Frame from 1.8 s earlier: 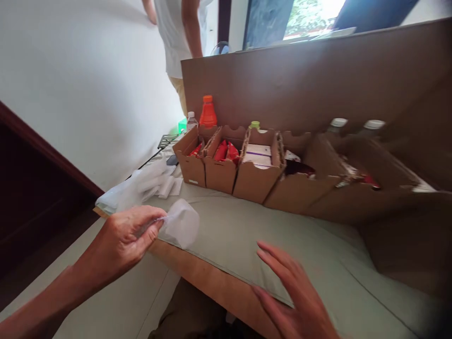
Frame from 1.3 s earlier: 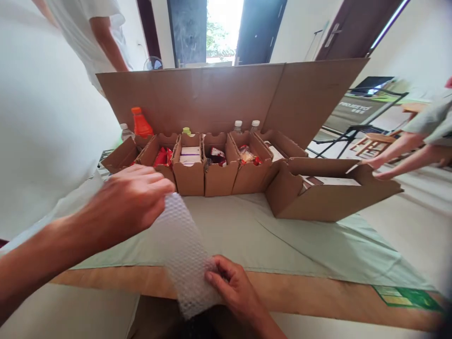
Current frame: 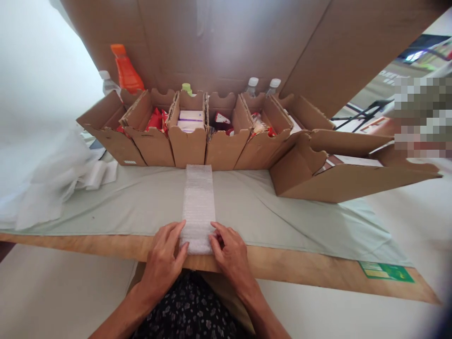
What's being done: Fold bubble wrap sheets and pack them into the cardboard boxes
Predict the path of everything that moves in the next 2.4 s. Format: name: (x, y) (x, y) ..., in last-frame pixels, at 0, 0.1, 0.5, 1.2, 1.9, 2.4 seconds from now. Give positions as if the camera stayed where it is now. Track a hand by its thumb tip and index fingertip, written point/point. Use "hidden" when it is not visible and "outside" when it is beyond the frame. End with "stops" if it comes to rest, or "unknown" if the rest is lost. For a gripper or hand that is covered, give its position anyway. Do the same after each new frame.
bubble wrap strip: (199, 209) (198, 210) (199, 208) (202, 215) (204, 223) (205, 227)
left hand: (183, 241)/(186, 223) (184, 248)/(191, 234) (188, 248)/(197, 249) (187, 250)/(194, 243) (188, 239)/(196, 232) (192, 231)/(196, 223)
right hand: (214, 233)/(208, 223) (215, 234)/(209, 224) (214, 250)/(203, 246) (213, 251)/(201, 242) (217, 248)/(209, 235) (215, 249)/(208, 235)

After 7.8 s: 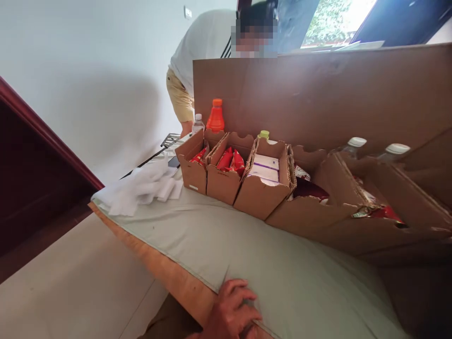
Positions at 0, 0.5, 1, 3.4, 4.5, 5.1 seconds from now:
cardboard bin with white carton: (420, 301) (420, 301) (420, 301) hidden outside outside
left hand: (247, 330)/(260, 321) (242, 323)/(258, 328) (282, 330)/(297, 318) outside (330, 332)/(348, 338) outside/(353, 331)

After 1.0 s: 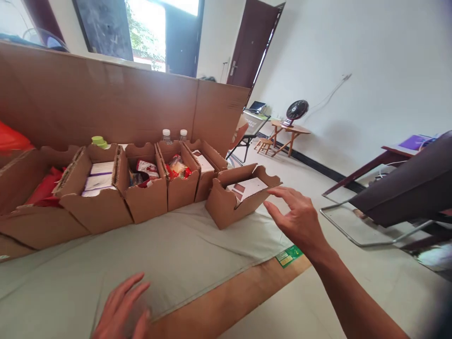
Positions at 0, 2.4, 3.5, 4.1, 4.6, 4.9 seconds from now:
cardboard bin with white carton: (242, 195) hidden (230, 165) stops
cardboard bin with white carton: (206, 168) (206, 168) (206, 168) (225, 202) (220, 252) (204, 233)
left hand: (151, 297)/(156, 276) (222, 280)/(233, 256) (187, 256)/(193, 249) (179, 263)/(184, 247) unknown

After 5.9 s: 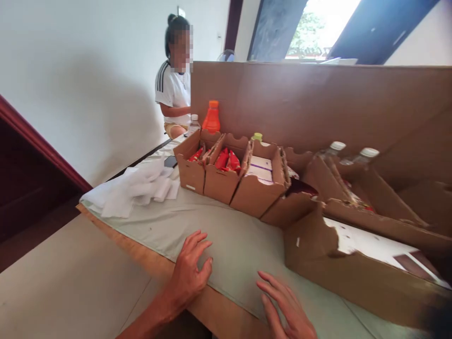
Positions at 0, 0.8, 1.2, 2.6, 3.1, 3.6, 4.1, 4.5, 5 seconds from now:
bubble wrap strip: hidden (142, 188) (216, 281) (277, 312) (228, 293) (189, 280) (226, 307) (268, 310) (278, 312)
left hand: (207, 260)/(214, 246) (185, 257)/(188, 241) (208, 283)/(215, 264) (206, 285)/(202, 278) (199, 315)/(194, 301) unknown

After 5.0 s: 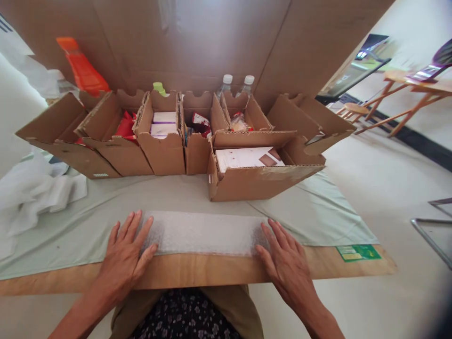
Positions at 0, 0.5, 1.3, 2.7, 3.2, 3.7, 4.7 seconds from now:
bubble wrap strip: (205, 234) (214, 233) (153, 277) (159, 244) (164, 224) (159, 228) (164, 226)
left hand: (156, 242)/(158, 219) (160, 229)/(164, 216) (113, 294)/(127, 278) (132, 294)/(142, 276) (146, 242)/(149, 242) (141, 269)/(152, 258) (149, 255)/(155, 242)
right hand: (250, 243)/(248, 223) (271, 234)/(271, 224) (187, 220)/(175, 207) (183, 285)/(166, 266) (178, 272)/(169, 259) (178, 257)/(170, 255) (179, 251)/(169, 246)

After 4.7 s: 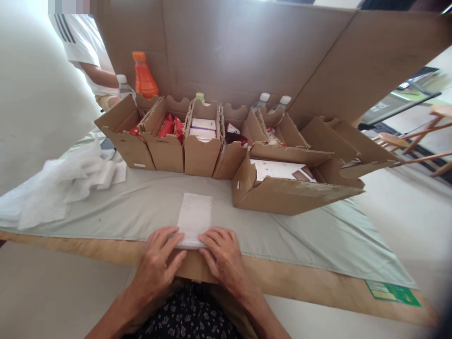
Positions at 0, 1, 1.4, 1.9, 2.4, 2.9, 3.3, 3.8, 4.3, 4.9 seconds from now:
bubble wrap strip: (194, 221) (194, 249) (213, 266) (411, 170) (340, 179) (329, 178) (334, 181) stops
cardboard bin with white carton: (290, 182) (290, 182) (290, 182) (290, 182) (290, 182) (290, 182) (290, 182) (322, 155) (292, 191) (321, 233)
left hand: (178, 245)/(184, 234) (199, 252)/(197, 237) (222, 271)/(218, 258) (250, 215)/(258, 184) (268, 199)/(286, 179) (271, 200)/(289, 179) (258, 202)/(247, 171) (277, 206)/(260, 167) (243, 227)/(235, 193) (263, 215)/(263, 199)
right hand: (204, 247)/(197, 241) (213, 251)/(213, 230) (223, 273)/(218, 262) (424, 181)/(430, 173) (346, 178)/(349, 183) (327, 177)/(330, 182) (379, 197)/(374, 189) (382, 204)/(380, 192) (354, 228)/(352, 229) (369, 309)/(394, 265)

